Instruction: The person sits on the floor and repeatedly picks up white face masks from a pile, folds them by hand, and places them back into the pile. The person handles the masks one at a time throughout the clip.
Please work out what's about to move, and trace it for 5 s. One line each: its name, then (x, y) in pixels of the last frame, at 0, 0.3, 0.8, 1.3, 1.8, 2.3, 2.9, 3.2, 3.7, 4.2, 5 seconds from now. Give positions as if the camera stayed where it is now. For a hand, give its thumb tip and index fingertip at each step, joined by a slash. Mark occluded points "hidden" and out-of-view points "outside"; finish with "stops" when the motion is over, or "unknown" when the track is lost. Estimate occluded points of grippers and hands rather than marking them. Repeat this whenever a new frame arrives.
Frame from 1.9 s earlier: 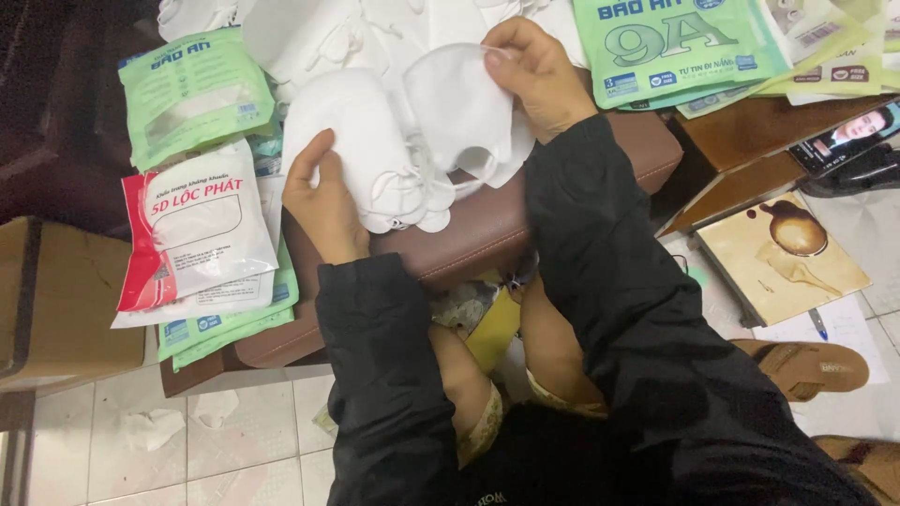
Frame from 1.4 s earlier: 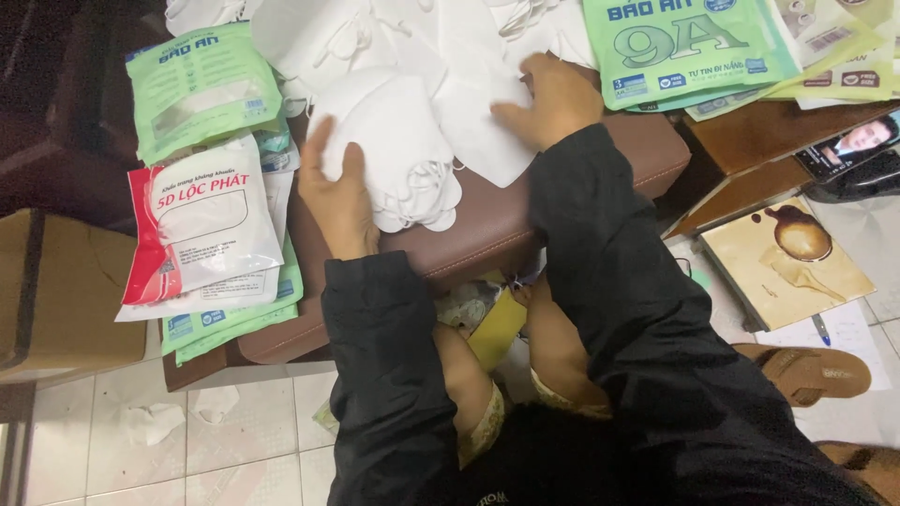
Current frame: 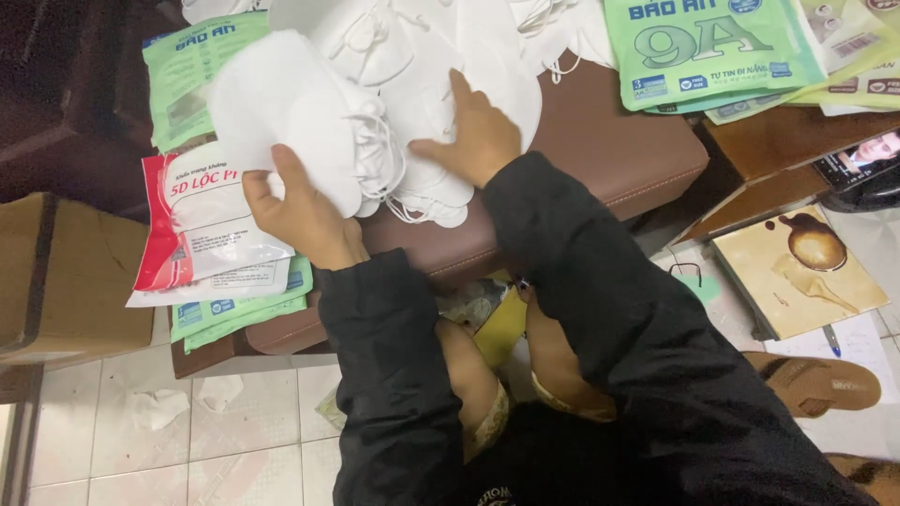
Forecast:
stack of white face masks: (302, 124) (315, 120) (385, 138) (379, 140) (398, 142) (396, 143) (399, 148) (395, 141) (394, 144) (402, 155) (395, 141)
small bunch of white face masks: (433, 166) (428, 144) (484, 102) (488, 120) stops
white face mask: hidden hidden hidden (469, 61) (404, 120) hidden hidden hidden hidden hidden hidden
white face mask: hidden hidden hidden hidden hidden (493, 78) (404, 103) hidden hidden hidden hidden
white face mask: hidden hidden hidden hidden hidden hidden hidden hidden (491, 87) (429, 105) hidden
left hand: (276, 150)/(282, 158) (289, 145)/(247, 142) (356, 142)/(351, 121) (349, 139)/(347, 125) (368, 130)/(371, 123) (365, 130)/(370, 126) (346, 116)/(372, 115) (367, 130)/(366, 123) (363, 134)/(363, 125) (367, 123)/(369, 109) (365, 139)/(363, 118)
right hand: (409, 146)/(454, 69) (393, 161)/(432, 59) (493, 98)/(559, 5) (514, 54)/(516, 58) (429, 102)/(439, 100) (524, 57)/(537, 33) (450, 78)/(450, 78) (520, 50)/(543, 17) (535, 61)/(535, 62) (474, 59)/(479, 60) (536, 32)/(541, 32)

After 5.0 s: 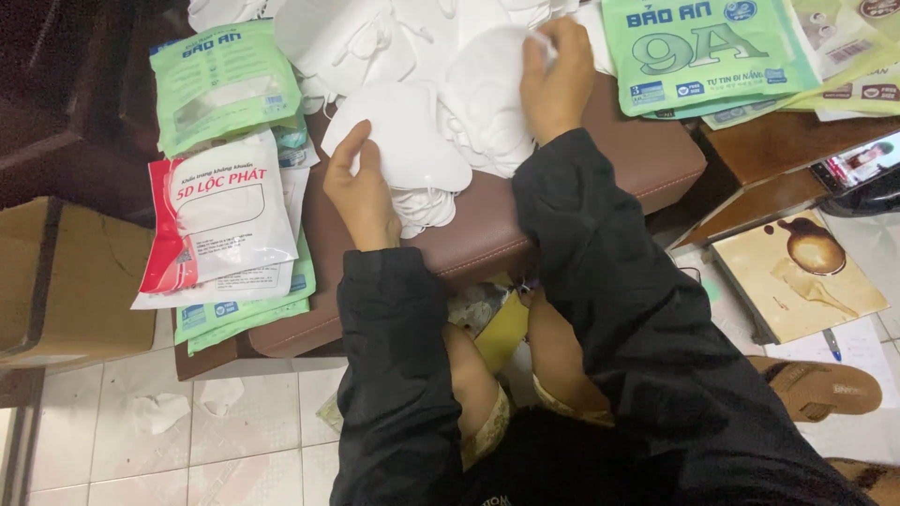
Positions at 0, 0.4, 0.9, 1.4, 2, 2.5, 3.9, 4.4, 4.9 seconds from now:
stack of white face masks: (397, 148) (411, 161) (400, 146) (394, 146) (404, 154) (391, 143) (375, 143) (380, 139) (384, 139)
white face mask: (489, 84) (422, 119) hidden hidden hidden hidden hidden hidden hidden
white face mask: hidden hidden hidden (496, 79) (412, 122) hidden hidden hidden hidden
left hand: (367, 145)/(366, 124) (379, 119)/(387, 112) (377, 144)/(371, 124) (366, 146)/(366, 127) (379, 131)/(377, 119) (360, 145)/(269, 122) (330, 151)/(257, 127) (347, 145)/(340, 127) (348, 144)/(342, 127)
right hand: (536, 41)/(541, 40) (464, 69)/(473, 64) (511, 86)/(534, 68) (558, 31)/(552, 31) (455, 71)/(460, 86) (520, 88)/(539, 76) (493, 91)/(513, 67) (498, 94)/(502, 68) (509, 81)/(505, 84)

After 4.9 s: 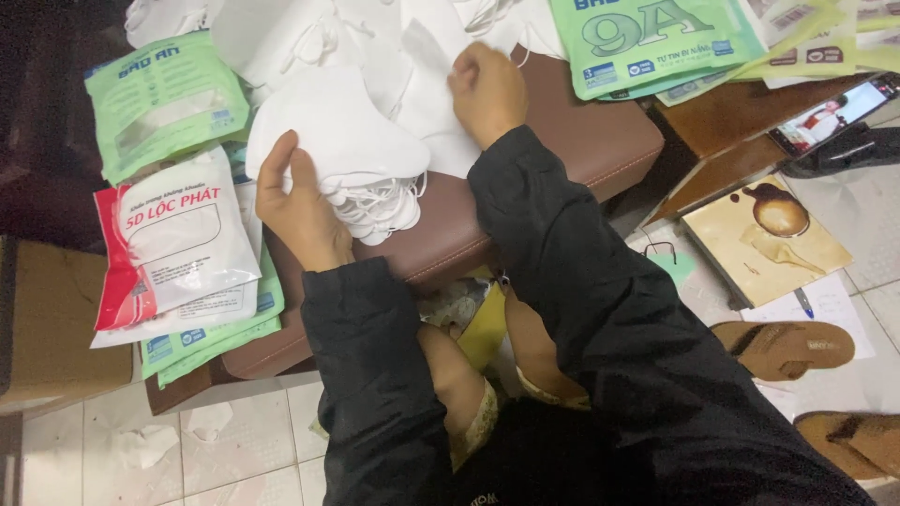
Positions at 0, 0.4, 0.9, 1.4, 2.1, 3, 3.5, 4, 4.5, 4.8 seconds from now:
stack of white face masks: (337, 145) (337, 146) (339, 145) (351, 163) (353, 151) (352, 159) (339, 148) (346, 160) (276, 144) (283, 144)
small bunch of white face masks: hidden hidden hidden hidden hidden hidden hidden hidden (395, 186) (396, 212)
white face mask: (429, 101) (441, 100) (439, 107) (390, 115) hidden hidden hidden hidden hidden hidden
white face mask: hidden hidden hidden hidden hidden hidden (429, 112) (414, 189) hidden hidden
left hand: (300, 154)/(291, 136) (300, 154)/(292, 135) (303, 155)/(296, 135) (308, 134)/(312, 136) (322, 152)/(313, 132) (316, 151)/(310, 142) (302, 155)/(293, 134) (274, 142)/(340, 139) (222, 164)/(219, 130) (226, 166)/(221, 134)
right hand: (462, 74)/(458, 77) (458, 56)/(465, 59) (492, 90)/(483, 93) (433, 61)/(442, 63) (464, 105)/(476, 87) (457, 65)/(454, 64) (451, 92)/(456, 81) (395, 148)/(405, 138) (338, 142)/(383, 79) (344, 111)/(347, 126)

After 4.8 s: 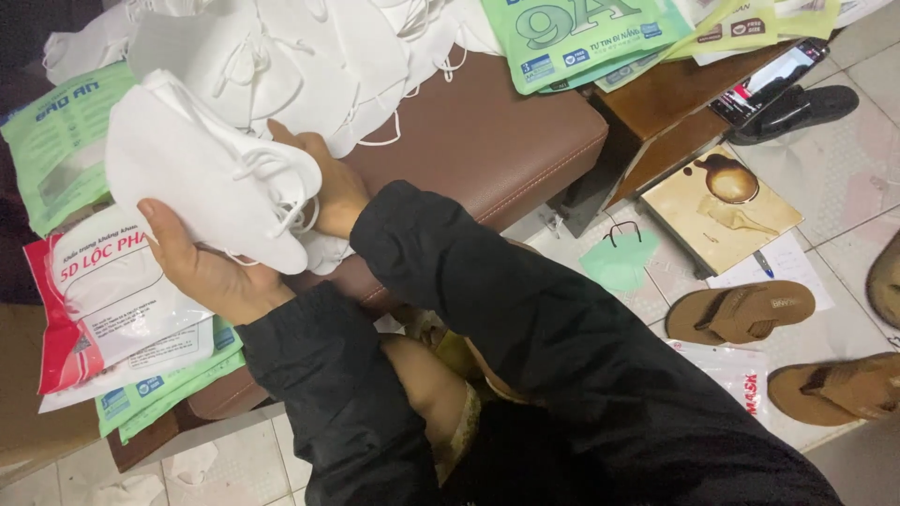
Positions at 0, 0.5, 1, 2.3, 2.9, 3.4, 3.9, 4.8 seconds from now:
stack of white face masks: (208, 171) (272, 169) (283, 182) (312, 175) (289, 170) (303, 182) (299, 171) (308, 170)
small bunch of white face masks: (321, 232) (373, 109) (366, 118) (393, 109) (393, 109) (393, 109) (393, 109) hidden
white face mask: hidden hidden hidden hidden (380, 93) (318, 108) hidden hidden
left hand: (145, 203)/(139, 169) (235, 179)/(145, 164) (247, 187)/(241, 168) (270, 159)/(271, 158) (252, 178)/(246, 155) (241, 158)/(261, 160) (257, 166)/(253, 152) (269, 161)/(258, 150)
right hand: (270, 129)/(283, 143) (377, 105)/(400, 42) (385, 104)/(402, 47) (319, 131)/(305, 88) (404, 89)/(421, 34) (349, 69)/(356, 67) (385, 100)/(401, 57) (346, 72)/(355, 67)

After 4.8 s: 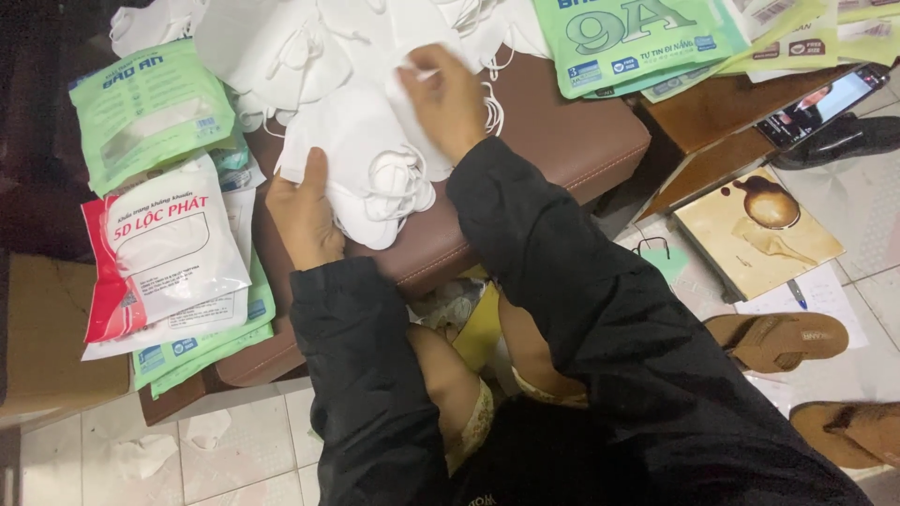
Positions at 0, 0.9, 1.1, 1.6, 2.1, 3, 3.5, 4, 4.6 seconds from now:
stack of white face masks: (354, 162) (341, 167) (333, 154) (337, 160) (337, 156) (355, 161) (335, 153) (346, 164) (333, 150)
white face mask: hidden (350, 111) (330, 137) hidden hidden hidden hidden hidden hidden
white face mask: hidden hidden hidden hidden (430, 68) (368, 134) hidden hidden hidden
white face mask: hidden hidden hidden hidden hidden hidden (424, 82) (373, 125) hidden
left hand: (320, 150)/(309, 139) (293, 143)/(287, 127) (327, 144)/(294, 128) (300, 165)/(290, 128) (314, 162)/(322, 144) (327, 146)/(340, 144) (311, 153)/(309, 165) (318, 151)/(319, 134) (319, 154)/(307, 133)
right hand: (400, 70)/(410, 66) (392, 77)/(400, 75) (363, 104)/(375, 108) (455, 81)/(461, 77) (469, 37)/(468, 37) (406, 68)/(396, 81) (458, 36)/(442, 30) (417, 54)/(404, 66) (441, 103)/(465, 79)

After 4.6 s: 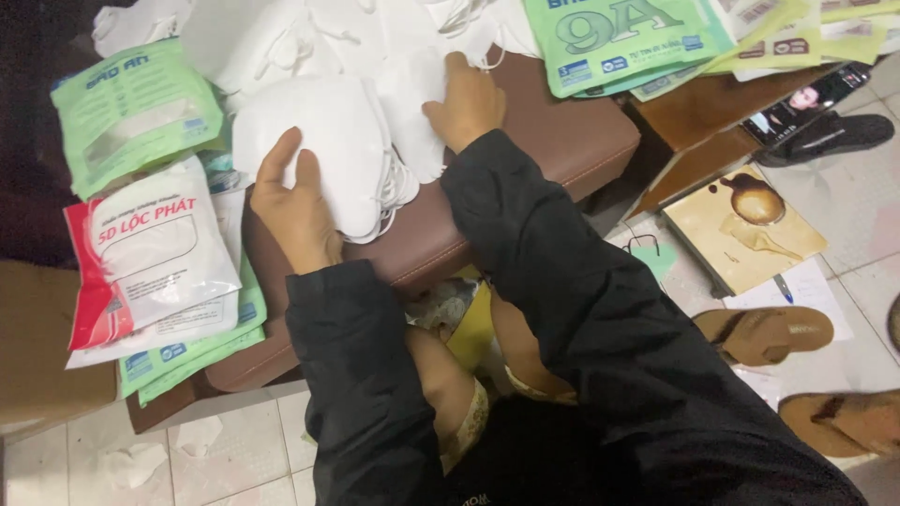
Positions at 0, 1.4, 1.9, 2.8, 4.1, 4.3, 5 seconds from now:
stack of white face masks: (321, 152) (243, 133) (277, 147) (212, 149) (325, 156) (321, 162) (325, 154)
small bunch of white face masks: hidden (365, 182) (409, 94) (402, 97) (426, 102) stops
white face mask: hidden hidden hidden hidden (405, 44) (356, 81) hidden
left hand: (306, 155)/(293, 134) (227, 168)/(223, 164) (266, 169)/(167, 165) (213, 183)/(193, 168) (306, 155)/(294, 139) (298, 150)/(290, 140) (296, 152)/(270, 157)
right hand: (430, 103)/(452, 80) (331, 168)/(343, 65) (438, 66)/(451, 32) (348, 142)/(346, 121) (432, 31)/(433, 31) (392, 59)/(394, 52) (439, 82)/(458, 49)

